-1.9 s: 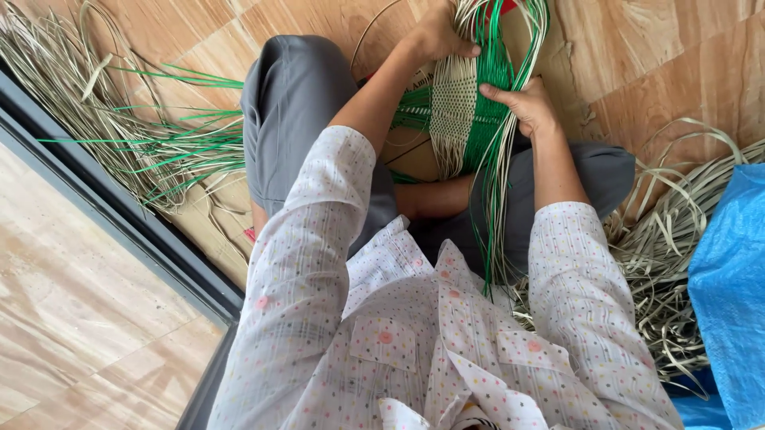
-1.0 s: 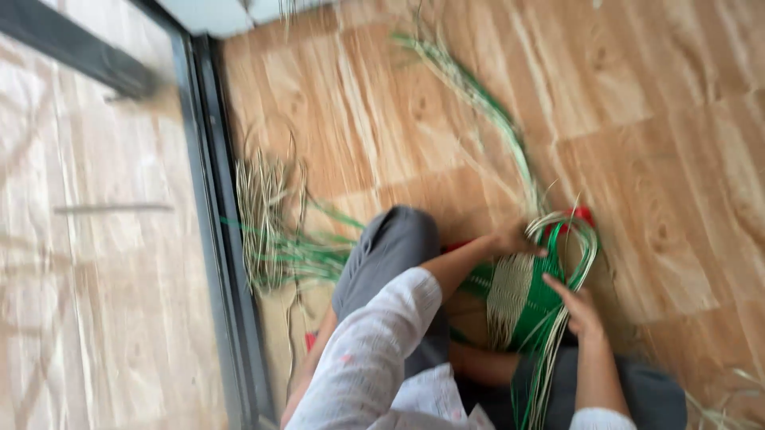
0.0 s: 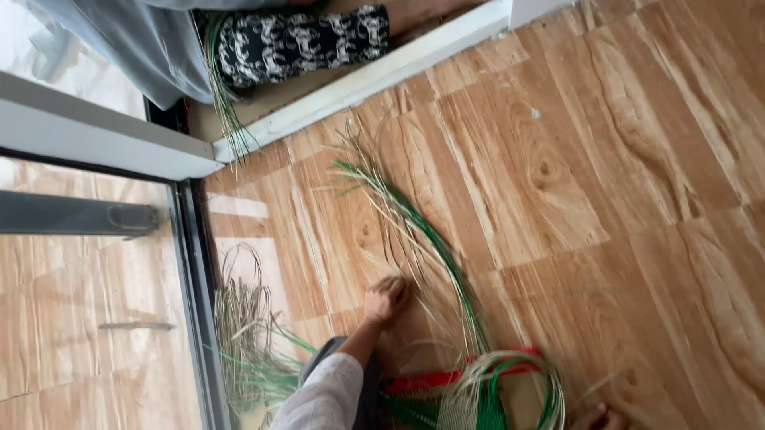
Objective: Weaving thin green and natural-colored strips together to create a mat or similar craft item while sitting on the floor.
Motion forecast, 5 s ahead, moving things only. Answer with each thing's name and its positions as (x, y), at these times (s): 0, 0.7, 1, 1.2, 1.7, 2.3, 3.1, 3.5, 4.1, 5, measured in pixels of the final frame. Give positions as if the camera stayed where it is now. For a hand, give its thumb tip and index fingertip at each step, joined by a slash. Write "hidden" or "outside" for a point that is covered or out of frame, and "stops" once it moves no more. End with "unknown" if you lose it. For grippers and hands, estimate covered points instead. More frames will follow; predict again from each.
green and natural woven mat with loose strip ends: (469, 413) (436, 394) (442, 394) (439, 402) (454, 397) (452, 397) (457, 397) (438, 401) (445, 386) (448, 396)
left hand: (408, 282)/(402, 287) (413, 426)/(425, 400) (412, 422)/(421, 394) (412, 424)/(420, 394) (411, 429)/(421, 399) outside/(425, 405) (428, 411)/(441, 384) (382, 400)/(392, 376) (395, 411)/(408, 388) (406, 402)/(420, 380)

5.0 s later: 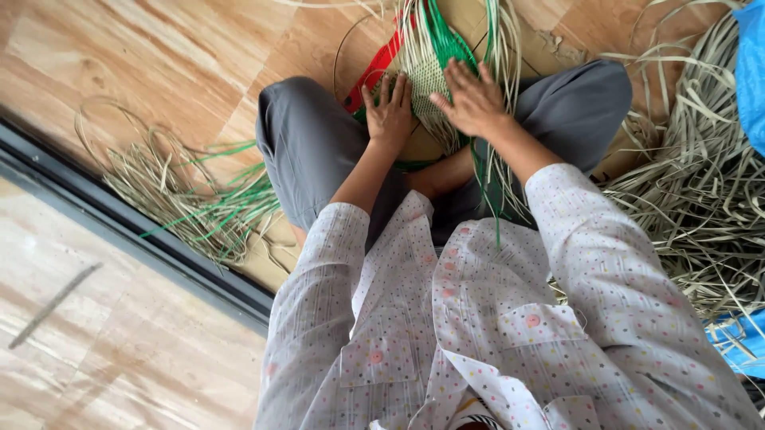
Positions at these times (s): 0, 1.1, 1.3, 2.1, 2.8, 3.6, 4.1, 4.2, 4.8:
left hand: (409, 106)/(407, 78) (422, 148)/(430, 122) (422, 143)/(423, 119) (417, 145)/(416, 126) (419, 109)/(423, 120) (407, 103)/(415, 104) (424, 103)/(424, 107) (429, 103)/(427, 106) (413, 105)/(416, 107)
right hand: (434, 95)/(448, 67) (430, 132)/(431, 107) (424, 133)/(446, 109) (454, 108)/(467, 100) (439, 146)/(442, 140) (449, 87)/(452, 86) (449, 93)/(451, 92) (449, 94)/(449, 93) (448, 99)/(450, 95)

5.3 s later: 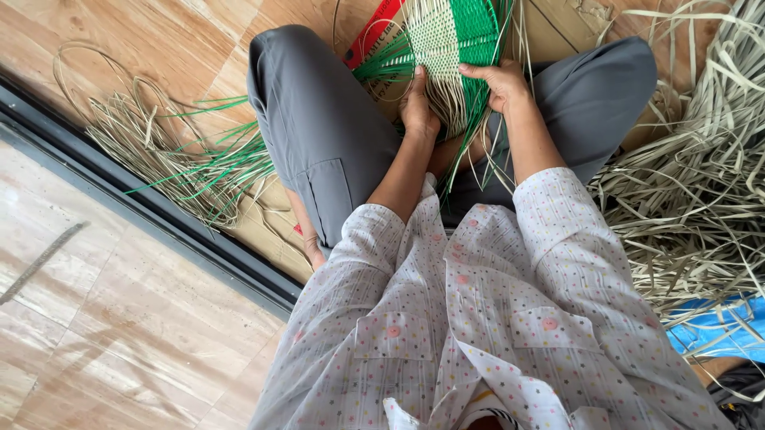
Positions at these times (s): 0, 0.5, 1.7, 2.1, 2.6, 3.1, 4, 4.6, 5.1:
left hand: (417, 69)/(422, 65) (440, 71)/(439, 74) (422, 68)/(424, 68) (430, 64)/(429, 63) (448, 60)/(445, 62) (451, 60)/(445, 61) (433, 77)/(434, 84) (444, 110)/(438, 114) (429, 75)/(434, 77)
right hand: (464, 69)/(468, 61) (460, 77)/(465, 67) (468, 57)/(470, 53) (461, 64)/(465, 57) (469, 51)/(471, 48) (481, 47)/(483, 53) (497, 58)/(499, 39) (471, 69)/(498, 57) (461, 73)/(466, 77)

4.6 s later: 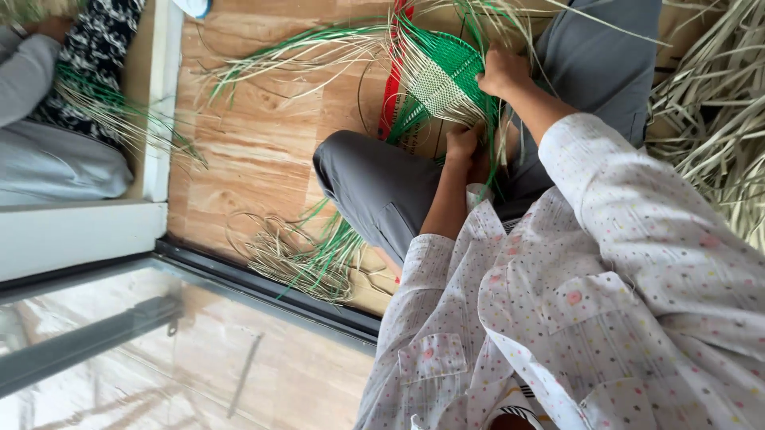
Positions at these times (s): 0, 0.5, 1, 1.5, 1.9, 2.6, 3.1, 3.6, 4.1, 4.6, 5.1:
green and natural woven mat with loose strip ends: (442, 76) (448, 78) (451, 87) (429, 98) (430, 89) (436, 89) (437, 84) (424, 107) (399, 130) (393, 142) (392, 141)
left hand: (480, 122)/(479, 128) (446, 106)/(455, 103) (436, 116)/(449, 116) (450, 119)/(443, 132) (477, 120)/(471, 131) (479, 129)/(470, 137) (473, 130)/(464, 130) (390, 139)/(386, 135) (339, 124)/(336, 114) (356, 121)/(324, 94) (347, 127)/(348, 115)
right hand: (479, 76)/(499, 47) (481, 81)/(490, 79) (503, 72)/(501, 69) (533, 67)/(504, 48) (557, 115)/(564, 86) (585, 120)/(588, 98) (684, 114)/(663, 98) outside (424, 231)/(419, 263) (356, 112)/(348, 80) (319, 26)/(319, 26)

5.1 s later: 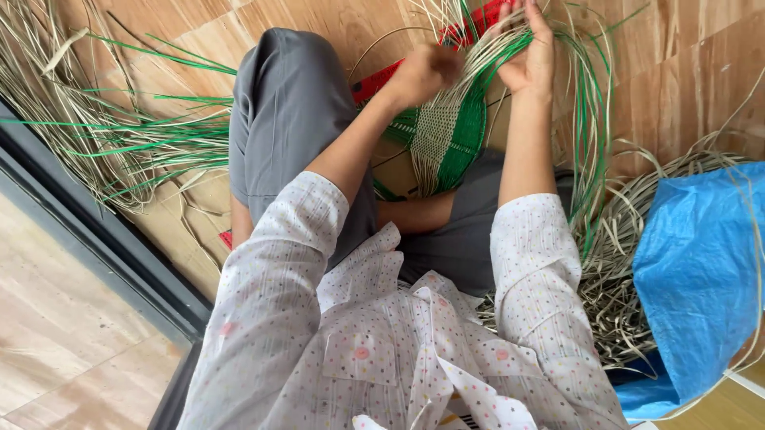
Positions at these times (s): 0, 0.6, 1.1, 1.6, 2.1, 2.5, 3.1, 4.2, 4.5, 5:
green and natural woven mat with loose strip ends: (447, 131) (449, 129) (461, 122) (459, 116) (462, 109) (455, 119) (461, 128) (485, 142) stops
left hand: (445, 80)/(460, 76) (467, 68)/(477, 61) (492, 177)/(496, 141) (469, 257)/(479, 219) (418, 98)/(409, 80) (409, 101)/(406, 98) outside (495, 117)/(490, 95) (495, 115)/(501, 83) (516, 101)/(504, 91)
right hand: (530, 2)/outside (481, 246)/(476, 257) (540, 379)/(539, 393) (632, 205)/(667, 193) (405, 120)/(445, 78) (398, 124)/(448, 82) (421, 116)/(441, 87) (532, 112)/(530, 104) (526, 116)/(528, 107) (532, 128)/(536, 123)

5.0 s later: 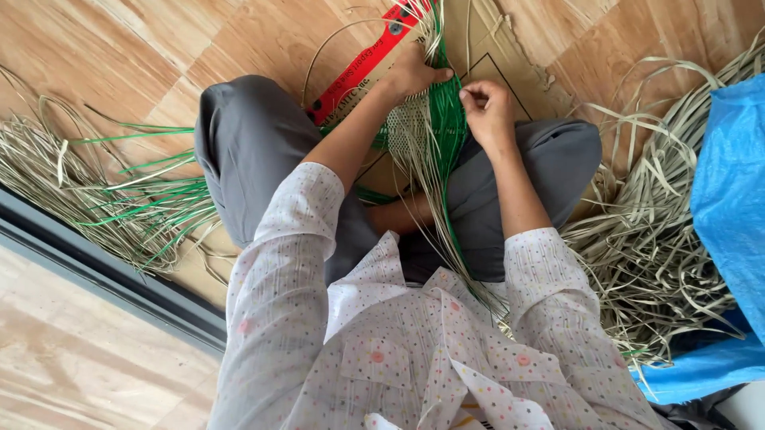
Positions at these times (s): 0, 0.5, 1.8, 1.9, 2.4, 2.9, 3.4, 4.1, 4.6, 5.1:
green and natural woven mat with loose strip ends: (423, 124) (422, 129) (426, 129) (429, 130) (427, 125) (427, 134) (427, 132) (411, 130) (415, 134) (416, 139)
left hand: (447, 77)/(433, 71) (452, 77)/(441, 67) (447, 80)/(440, 74) (449, 80)/(438, 76) (375, 6)/(379, 13) (450, 85)/(458, 65) (446, 80)/(444, 71) (437, 84)/(440, 79) (436, 82)/(438, 78) (430, 91)/(430, 87)
right hand: (466, 98)/(467, 92) (456, 99)/(451, 83) (464, 75)/(464, 72) (464, 75)/(464, 73) (465, 75)/(466, 75) (453, 79)/(457, 80) (448, 72)/(451, 75) (445, 71)/(447, 76) (459, 67)/(458, 75) (456, 92)/(446, 88)

